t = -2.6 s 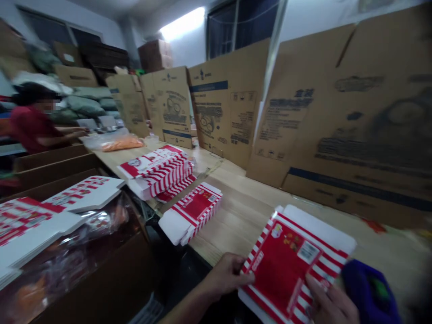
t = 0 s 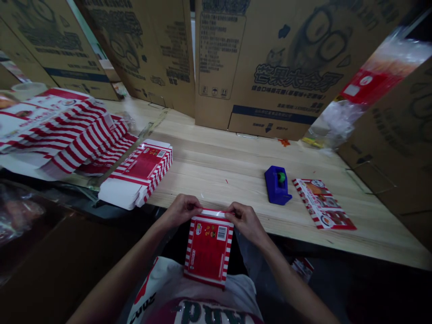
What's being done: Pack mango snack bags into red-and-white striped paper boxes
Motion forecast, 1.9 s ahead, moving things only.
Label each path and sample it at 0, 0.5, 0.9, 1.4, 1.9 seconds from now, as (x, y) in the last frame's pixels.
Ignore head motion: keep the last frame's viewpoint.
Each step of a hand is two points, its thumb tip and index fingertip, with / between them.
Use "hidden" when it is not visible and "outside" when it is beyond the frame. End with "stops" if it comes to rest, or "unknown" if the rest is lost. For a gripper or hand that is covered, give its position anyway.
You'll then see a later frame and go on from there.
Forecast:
red-and-white striped paper box: (209, 248) (211, 247) (214, 244) (210, 227) (205, 231)
left hand: (202, 210)/(202, 214) (204, 214)/(203, 217) (207, 215)/(206, 212) (217, 191)/(214, 188) (228, 194)/(225, 195)
right hand: (226, 214)/(226, 217) (231, 221)/(227, 217) (292, 190)/(291, 193) (292, 189)/(290, 192) (289, 204)/(284, 208)

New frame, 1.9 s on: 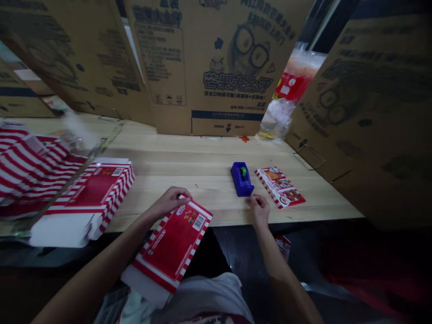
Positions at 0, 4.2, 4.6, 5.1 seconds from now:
red-and-white striped paper box: (172, 245) (110, 210) stops
right hand: (249, 195)/(247, 199) (114, 220)/(105, 211) (128, 223)/(118, 217) (143, 217)/(134, 212)

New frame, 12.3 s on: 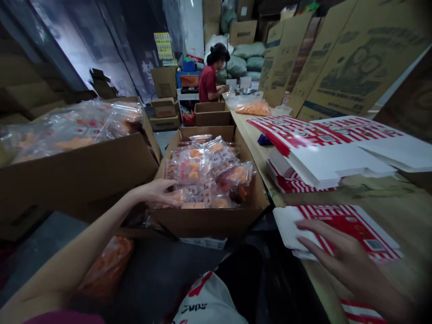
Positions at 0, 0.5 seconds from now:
bunch of clear mango snack bags: (196, 193) (186, 197)
left hand: (180, 203)/(183, 188) (172, 208)/(177, 195)
right hand: (285, 227)/(279, 216) (200, 210)/(193, 201)

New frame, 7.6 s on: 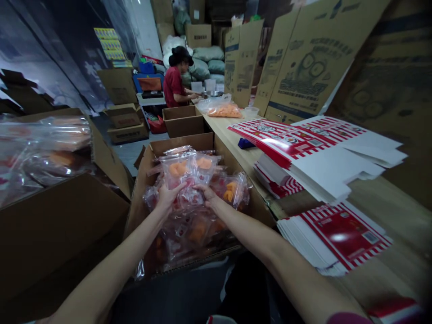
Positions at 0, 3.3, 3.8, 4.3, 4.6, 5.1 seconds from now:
red-and-white striped paper box: (398, 312) (398, 312) outside outside outside outside
bunch of clear mango snack bags: (189, 180) outside stops

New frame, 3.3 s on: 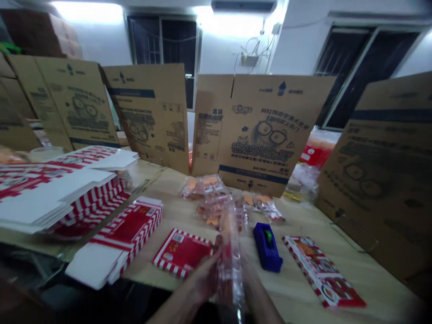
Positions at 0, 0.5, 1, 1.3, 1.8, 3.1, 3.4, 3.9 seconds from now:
red-and-white striped paper box: (184, 253) (193, 258) (187, 260) (182, 265) (181, 271) (200, 303) outside outside
clear mango snack bag: (229, 261) (253, 287) (244, 282) (238, 283) (236, 270) hidden hidden hidden
left hand: (221, 249)/(224, 256) (184, 286)/(204, 243) (190, 289)/(202, 243) (186, 296)/(199, 249) (185, 304)/(196, 253) (192, 263)/(192, 241) (197, 280)/(196, 264) (193, 263)/(188, 255)

